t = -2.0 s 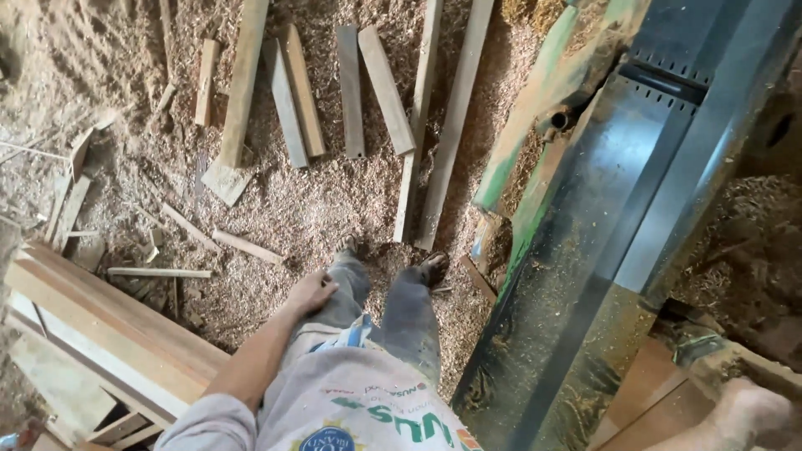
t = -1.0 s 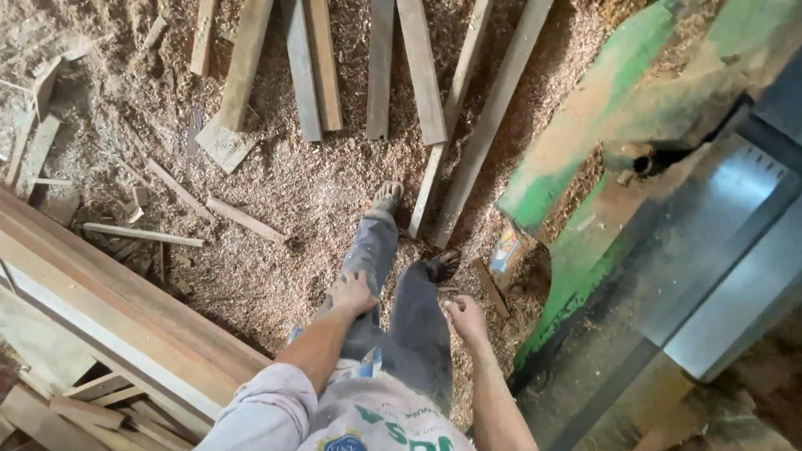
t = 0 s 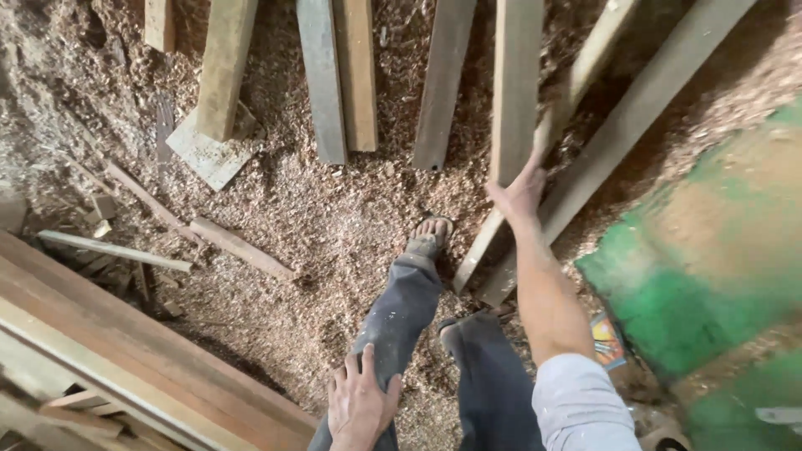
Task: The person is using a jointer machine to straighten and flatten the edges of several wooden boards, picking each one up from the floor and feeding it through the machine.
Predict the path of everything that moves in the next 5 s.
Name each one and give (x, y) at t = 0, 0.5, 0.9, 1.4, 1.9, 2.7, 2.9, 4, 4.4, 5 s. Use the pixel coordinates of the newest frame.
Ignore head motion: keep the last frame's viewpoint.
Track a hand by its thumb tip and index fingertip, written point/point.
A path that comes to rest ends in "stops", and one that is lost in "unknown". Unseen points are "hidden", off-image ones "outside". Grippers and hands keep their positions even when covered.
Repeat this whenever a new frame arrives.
short reddish-brown wooden board: (516, 88) (505, 382) outside outside outside outside outside outside outside outside
left hand: (398, 378)/(367, 346) (433, 350)/(437, 342) outside/(474, 424) outside outside outside outside outside outside outside
right hand: (494, 182)/(542, 135) outside outside outside outside outside outside outside outside outside

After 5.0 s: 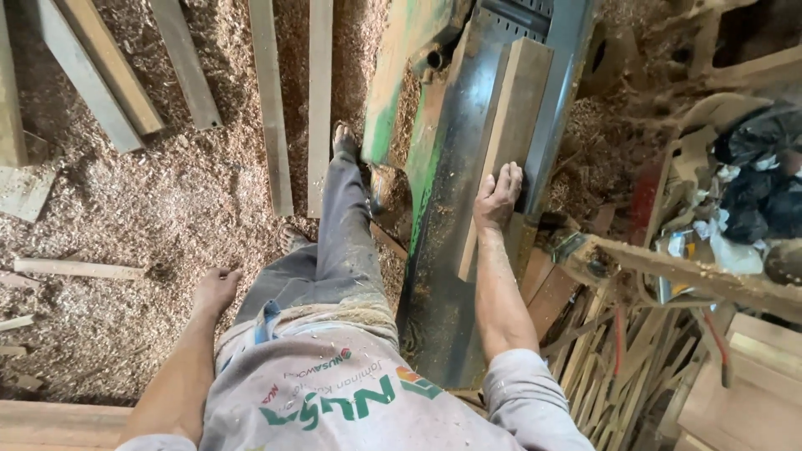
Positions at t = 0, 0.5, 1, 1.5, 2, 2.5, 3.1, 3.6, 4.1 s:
short reddish-brown wooden board: (508, 155) (517, 106) (532, 43) outside outside outside (346, 20) (317, 157) (384, 166)
left hand: (247, 272)/(234, 275) (271, 225)/(260, 230) (287, 200)/(274, 206) (294, 140)/(282, 152) (317, 68)/(307, 85) (300, 117)/(292, 133) outside/(300, 8) (246, 131)/(247, 142) (340, 173)/(344, 132)
right hand: (491, 176)/(506, 163) (500, 131)/(516, 117) (512, 71)/(529, 56) outside outside outside outside/(332, 32) (349, 158)/(337, 144) (417, 179)/(402, 141)

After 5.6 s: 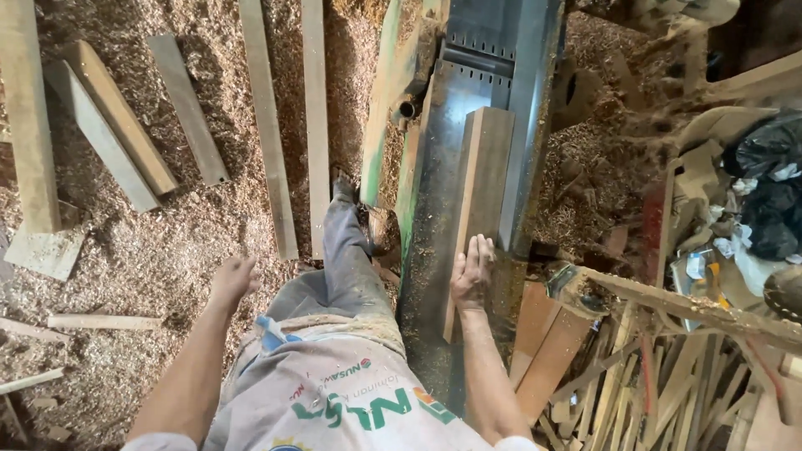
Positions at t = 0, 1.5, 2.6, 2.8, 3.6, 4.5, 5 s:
short reddish-brown wooden board: (477, 223) (487, 93) outside outside outside (204, 52) (193, 120)
left hand: (254, 257)/(251, 265) (274, 274)/(262, 280) (283, 150)/(278, 161) (283, 140)/(279, 150) (305, 48)/(299, 60) (198, 53)/(210, 63) (197, 118)/(194, 128)
right hand: (461, 253)/(472, 236) (471, 126)/(481, 110) outside outside outside outside unknown

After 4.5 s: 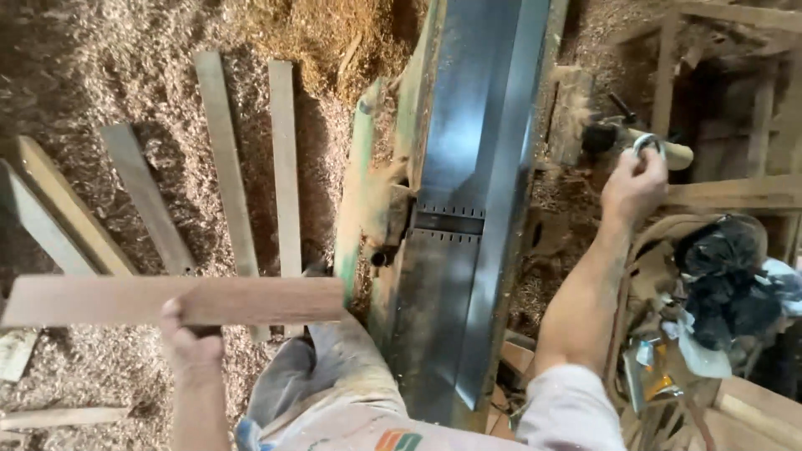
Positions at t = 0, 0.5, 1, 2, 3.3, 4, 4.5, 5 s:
short reddish-brown wooden board: (175, 302) (169, 364) (156, 399) (217, 318) (216, 308) (233, 321) (248, 295) (288, 307)
left hand: (171, 312)/(183, 306) (173, 366)/(170, 368) (167, 394)/(162, 407) (212, 321)/(196, 327) (211, 313)/(210, 316) (207, 340)/(207, 326) (236, 304)/(240, 291) (236, 300)/(268, 276)

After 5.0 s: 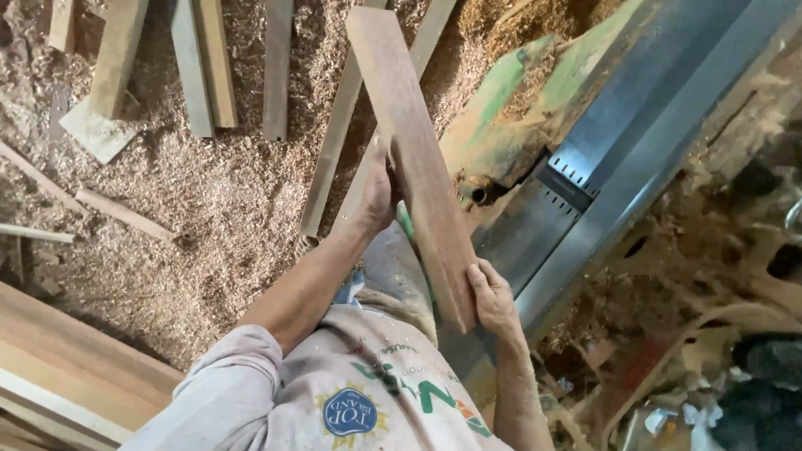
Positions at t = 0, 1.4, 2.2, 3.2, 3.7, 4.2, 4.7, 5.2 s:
short reddish-brown wooden board: (414, 169) (515, 324) (526, 297) (572, 230) (620, 169) (647, 115) (584, 217) (507, 317)
left hand: (385, 133)/(407, 135) (520, 331)/(516, 305) (525, 309)/(523, 286) (568, 249)/(568, 236) (391, 193)/(388, 184) (380, 188)/(373, 178) (554, 253)/(552, 231) (501, 337)/(510, 308)
right hand: (471, 263)/(461, 256) (452, 396)/(479, 401) (483, 343)/(506, 334) (534, 280)/(555, 269) (607, 182)/(639, 168) (661, 116)/(692, 98) (543, 263)/(565, 253) (464, 365)/(487, 350)

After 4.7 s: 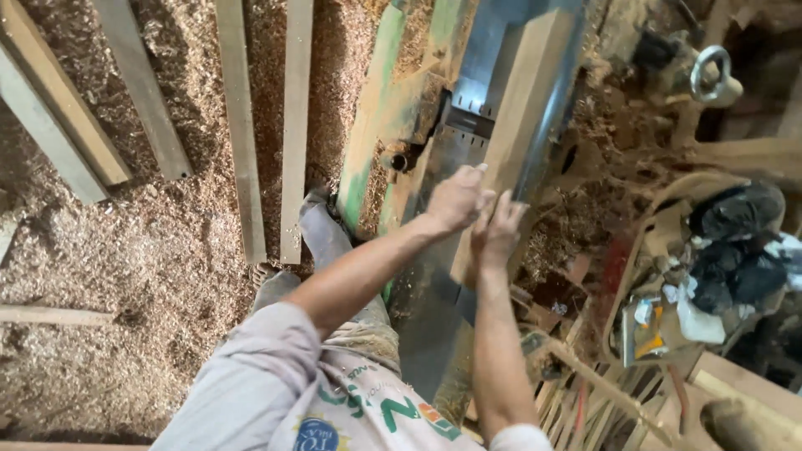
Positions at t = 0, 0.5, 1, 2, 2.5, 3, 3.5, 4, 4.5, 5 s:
short reddish-brown wooden board: (511, 148) (473, 275) (494, 204) (549, 7) outside (370, 32) (154, 151) outside hidden hidden
left hand: (493, 195)/(485, 174) (473, 298)/(472, 266) (504, 225)/(492, 199) (240, 182)/(226, 179) (250, 243)/(246, 248) (250, 205)/(251, 213) (86, 122)/(129, 150) outside outside (169, 154)/(127, 146)
right hand: (489, 208)/(506, 191) (449, 337)/(466, 315) (469, 267)/(484, 247) (533, 65)/(549, 40) outside unknown

